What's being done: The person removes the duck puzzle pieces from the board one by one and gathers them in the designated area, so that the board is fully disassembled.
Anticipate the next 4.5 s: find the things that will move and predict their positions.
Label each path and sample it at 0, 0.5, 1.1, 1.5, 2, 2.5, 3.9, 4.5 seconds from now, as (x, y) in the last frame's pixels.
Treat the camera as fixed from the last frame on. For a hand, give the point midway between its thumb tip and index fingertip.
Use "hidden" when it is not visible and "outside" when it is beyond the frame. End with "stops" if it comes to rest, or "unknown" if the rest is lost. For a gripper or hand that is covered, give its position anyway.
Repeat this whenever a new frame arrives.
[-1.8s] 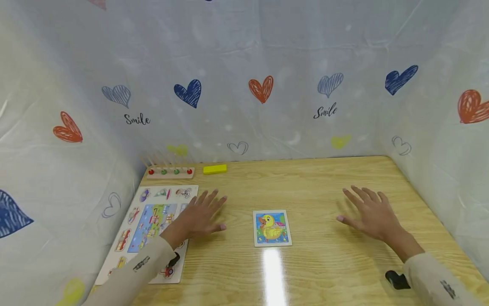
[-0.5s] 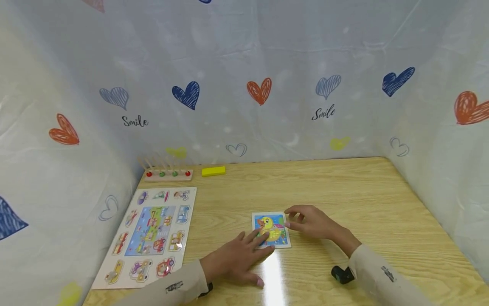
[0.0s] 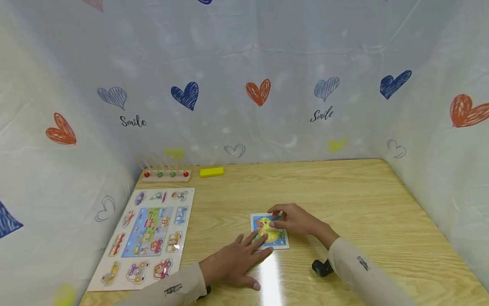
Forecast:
right hand: (267, 220) (262, 220) (261, 223) stops

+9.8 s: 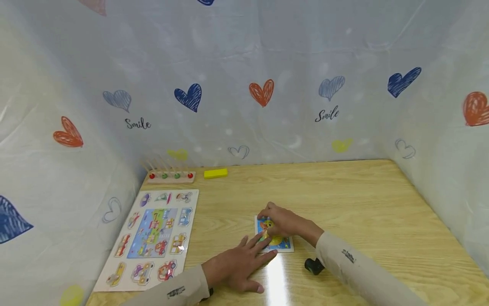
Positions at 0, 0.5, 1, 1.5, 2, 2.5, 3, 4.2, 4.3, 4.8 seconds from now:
blue puzzle piece with orange duck beak: (262, 224) (262, 224) (263, 223) (264, 224) (269, 218) (282, 208) (289, 207) (297, 204) stops
right hand: (261, 226) (260, 226) (260, 225) (258, 223) (265, 221) (275, 210) (285, 206) (294, 204) stops

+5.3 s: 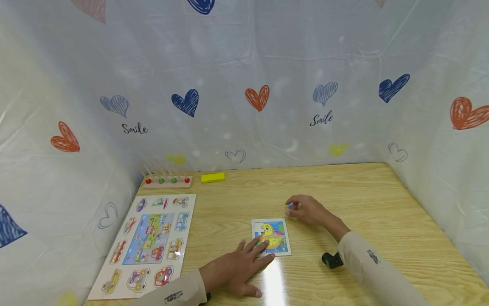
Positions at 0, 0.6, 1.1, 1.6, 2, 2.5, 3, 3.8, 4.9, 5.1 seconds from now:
puzzle piece with yellow duck head: (268, 227) (268, 227) (268, 227) (268, 227) (268, 227) (268, 227) (268, 227) (269, 224) (286, 215) (291, 214)
right hand: (285, 210) (267, 227) (264, 230) (263, 231) (263, 230) (262, 229) (263, 227) (266, 227) (283, 213) (288, 211)

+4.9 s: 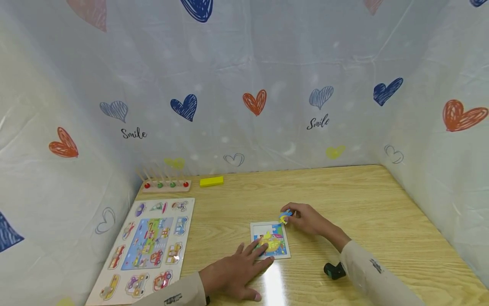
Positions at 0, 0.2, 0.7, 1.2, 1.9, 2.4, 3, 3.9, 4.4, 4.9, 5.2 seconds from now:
puzzle piece with yellow duck head: (285, 218) (290, 216) (300, 215) (309, 211) (308, 209) stops
right hand: (282, 216) (287, 214) (299, 213) (309, 211) (307, 210) (306, 208) (307, 208) (305, 207) (289, 217) (276, 232) (274, 235)

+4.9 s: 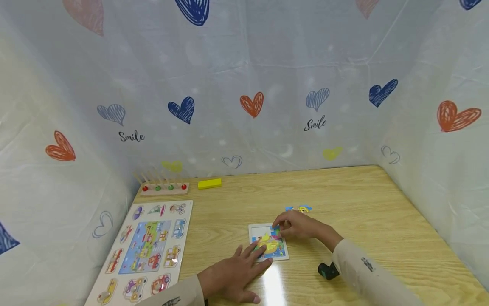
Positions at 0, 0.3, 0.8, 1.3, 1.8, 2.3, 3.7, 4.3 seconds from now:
blue and green corner puzzle piece: (275, 231) (275, 231) (275, 231) (276, 231) (274, 229) (271, 228) (289, 219) (307, 214)
right hand: (274, 233) (272, 236) (272, 237) (272, 237) (270, 233) (267, 232) (287, 216) (304, 212)

